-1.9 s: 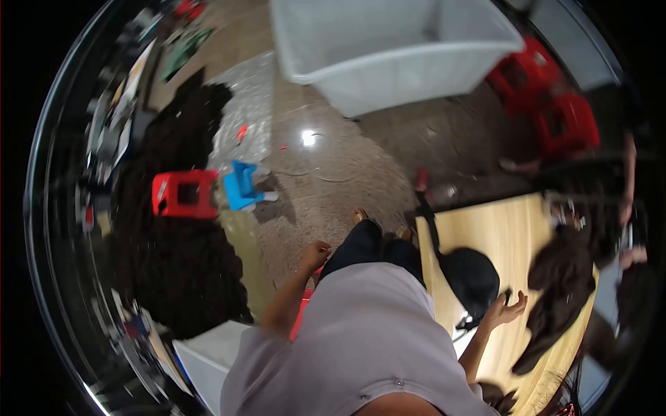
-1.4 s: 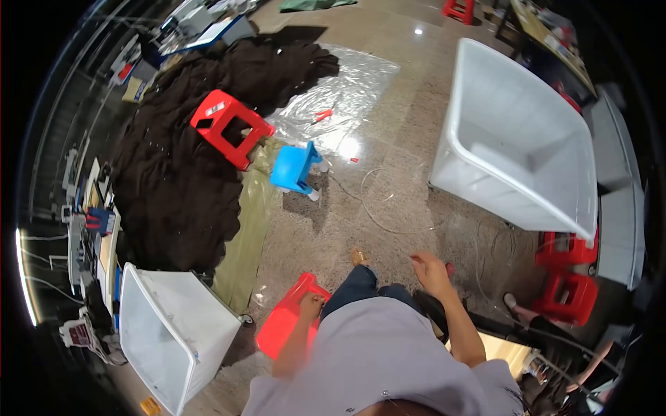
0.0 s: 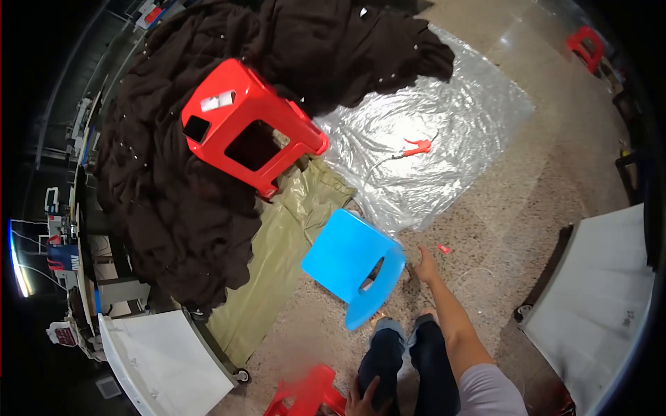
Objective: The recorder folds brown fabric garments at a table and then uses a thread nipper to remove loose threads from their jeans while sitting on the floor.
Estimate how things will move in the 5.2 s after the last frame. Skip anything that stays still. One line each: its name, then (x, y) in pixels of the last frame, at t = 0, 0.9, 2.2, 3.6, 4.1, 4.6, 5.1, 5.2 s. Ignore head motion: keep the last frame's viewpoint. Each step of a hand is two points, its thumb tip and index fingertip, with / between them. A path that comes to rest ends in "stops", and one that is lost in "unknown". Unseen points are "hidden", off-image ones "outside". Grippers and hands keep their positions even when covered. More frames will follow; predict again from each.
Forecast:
red air blow gun with clear hose: (418, 148) (480, 236) (538, 254) (635, 243) (442, 369) (401, 404) (439, 239) (470, 226)
left hand: (391, 401)/(375, 378) (458, 297)/(478, 307) unknown
right hand: (414, 261)/(418, 249) outside unknown

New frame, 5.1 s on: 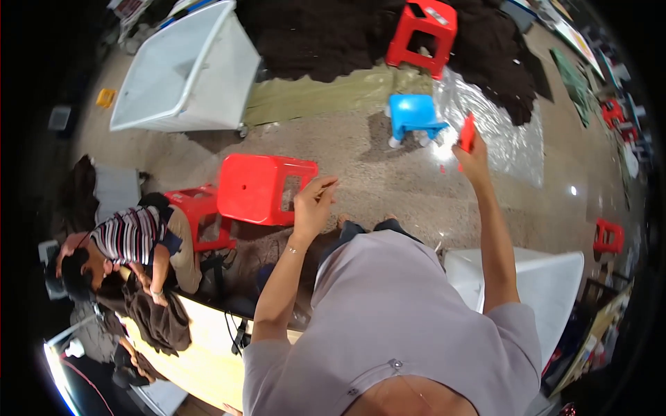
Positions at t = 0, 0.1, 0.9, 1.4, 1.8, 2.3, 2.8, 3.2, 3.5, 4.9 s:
red air blow gun with clear hose: (467, 133) (479, 141) (425, 149) (427, 143) (436, 202) (467, 175) (493, 203) (412, 218) (482, 189) (380, 210)
left hand: (332, 187)/(333, 177) (329, 182)/(331, 173) (251, 122)/(255, 112) (292, 160)/(293, 145) (313, 176)/(310, 169) (371, 227)/(367, 236) (379, 238)/(376, 240) (394, 240)/(391, 241) (382, 246)/(385, 241) (352, 244)/(346, 247)
right hand: (454, 145)/(458, 137) (461, 152)/(464, 144) (416, 170)/(416, 147) (430, 161)/(443, 151) (437, 222)/(434, 199) (476, 184)/(479, 169) (508, 197)/(501, 184) (442, 222)/(431, 204) (496, 191)/(488, 176) (382, 213)/(390, 209)

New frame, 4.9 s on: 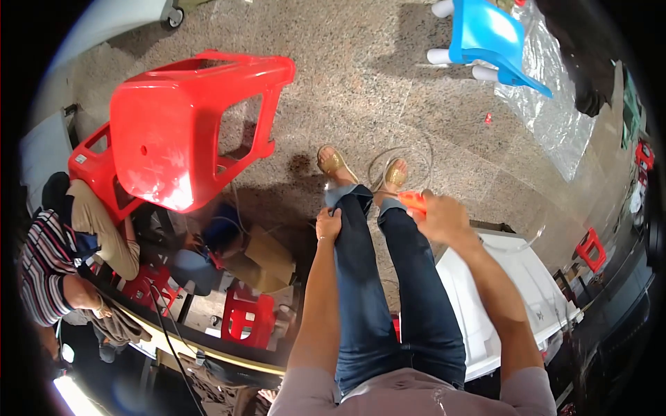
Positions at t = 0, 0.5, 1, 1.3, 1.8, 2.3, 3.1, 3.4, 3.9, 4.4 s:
red air blow gun with clear hose: (413, 202) (390, 173) (388, 188) (388, 177) (363, 193) (351, 196) (342, 211) (373, 174) (398, 194) (411, 186)
left hand: (343, 209)/(333, 206) (345, 204)/(338, 196) (351, 223)/(358, 222) (358, 219)/(348, 213) (370, 235)/(371, 228) (371, 236)/(370, 230) (391, 221)/(395, 215) (363, 224)/(362, 214) (359, 217)/(355, 213) (349, 221)/(347, 217)
right hand: (415, 212)/(430, 205) (393, 181)/(402, 172) (390, 196)/(400, 192) (392, 186)/(401, 181) (372, 201)/(382, 190) (367, 197)/(373, 189) (354, 209)/(360, 200) (382, 184)/(390, 176) (403, 198)/(414, 194) (418, 193)/(425, 190)

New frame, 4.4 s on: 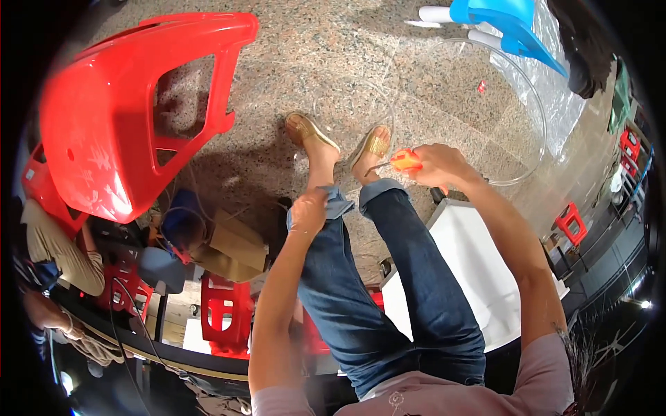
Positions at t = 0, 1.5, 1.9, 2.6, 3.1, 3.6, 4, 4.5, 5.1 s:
red air blow gun with clear hose: (406, 161) (406, 156) (389, 154) (337, 224) (298, 259) (278, 264) (302, 253) (284, 175) (418, 144)
left hand: (326, 202)/(324, 196) (335, 207)/(333, 198) (327, 210)/(323, 206) (371, 237)/(369, 234) (398, 238)/(393, 233) (379, 232)/(370, 216) (378, 235)/(365, 217) (344, 231)/(330, 212) (361, 189)/(356, 189)
right hand: (415, 170)/(422, 166) (405, 173)/(416, 163) (390, 172)/(399, 155) (358, 237)/(355, 211) (317, 263)/(310, 248) (288, 268)/(289, 250) (311, 257)/(315, 238) (296, 189)/(302, 157) (431, 158)/(439, 146)

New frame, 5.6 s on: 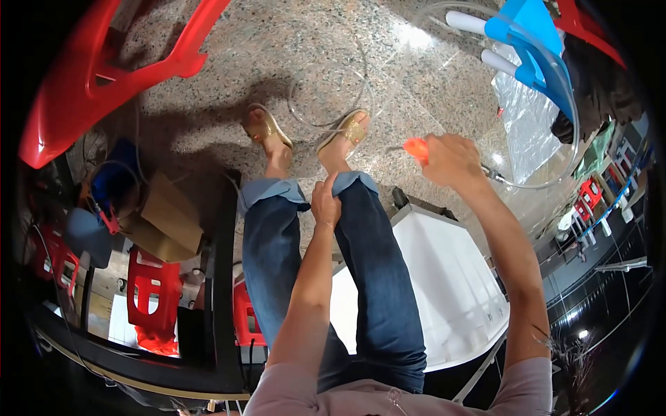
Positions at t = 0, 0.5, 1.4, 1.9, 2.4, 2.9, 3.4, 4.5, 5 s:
red air blow gun with clear hose: (417, 149) (400, 165) (404, 208) (415, 218) (396, 213) (429, 208) (434, 220) (438, 210) (432, 206)
left hand: (333, 195)/(334, 176) (346, 224)/(359, 214) (358, 257)/(370, 251) (382, 226)/(337, 210) (395, 247)/(373, 228) (361, 258)/(359, 255) (364, 226)/(360, 213) (358, 218)/(369, 205) (360, 218)/(371, 206)
right hand: (423, 160)/(430, 149) (409, 178)/(418, 170) (410, 222)/(419, 213) (424, 233)/(435, 220) (408, 236)/(415, 222) (433, 235)/(440, 223) (432, 236)/(438, 231) (434, 225)/(437, 223) (432, 221)/(437, 217)

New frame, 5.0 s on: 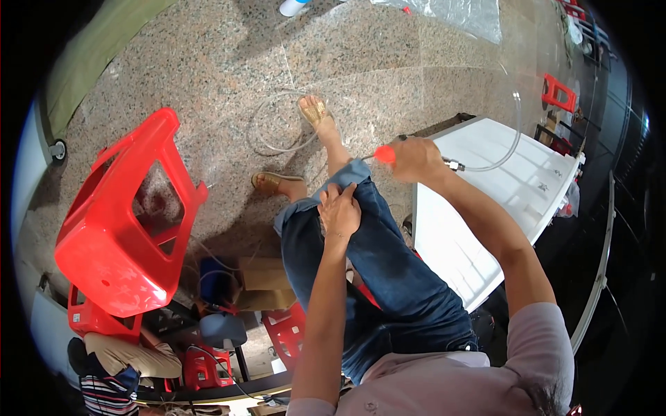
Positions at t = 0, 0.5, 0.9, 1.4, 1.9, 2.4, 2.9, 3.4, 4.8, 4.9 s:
red air blow gun with clear hose: (385, 155) (416, 153) (426, 180) (428, 152) (428, 147) (447, 176) (384, 181) (336, 172) (358, 155) (346, 117)
left hand: (350, 199)/(353, 185) (340, 198)/(331, 185) (324, 214)/(322, 211) (372, 187)/(379, 184) (369, 191)/(367, 191) (360, 216)/(361, 212) (386, 203)/(388, 201) (385, 198)/(387, 194) (380, 202)/(381, 194) (376, 199)/(372, 192)
right hand: (392, 165)/(398, 157) (410, 167)/(420, 166) (425, 188)/(433, 185) (424, 162)/(430, 156) (423, 158)/(430, 148) (447, 184)/(456, 173) (395, 176)/(398, 161) (352, 166)/(351, 158) (375, 149)/(373, 135) (373, 140)/(375, 125)

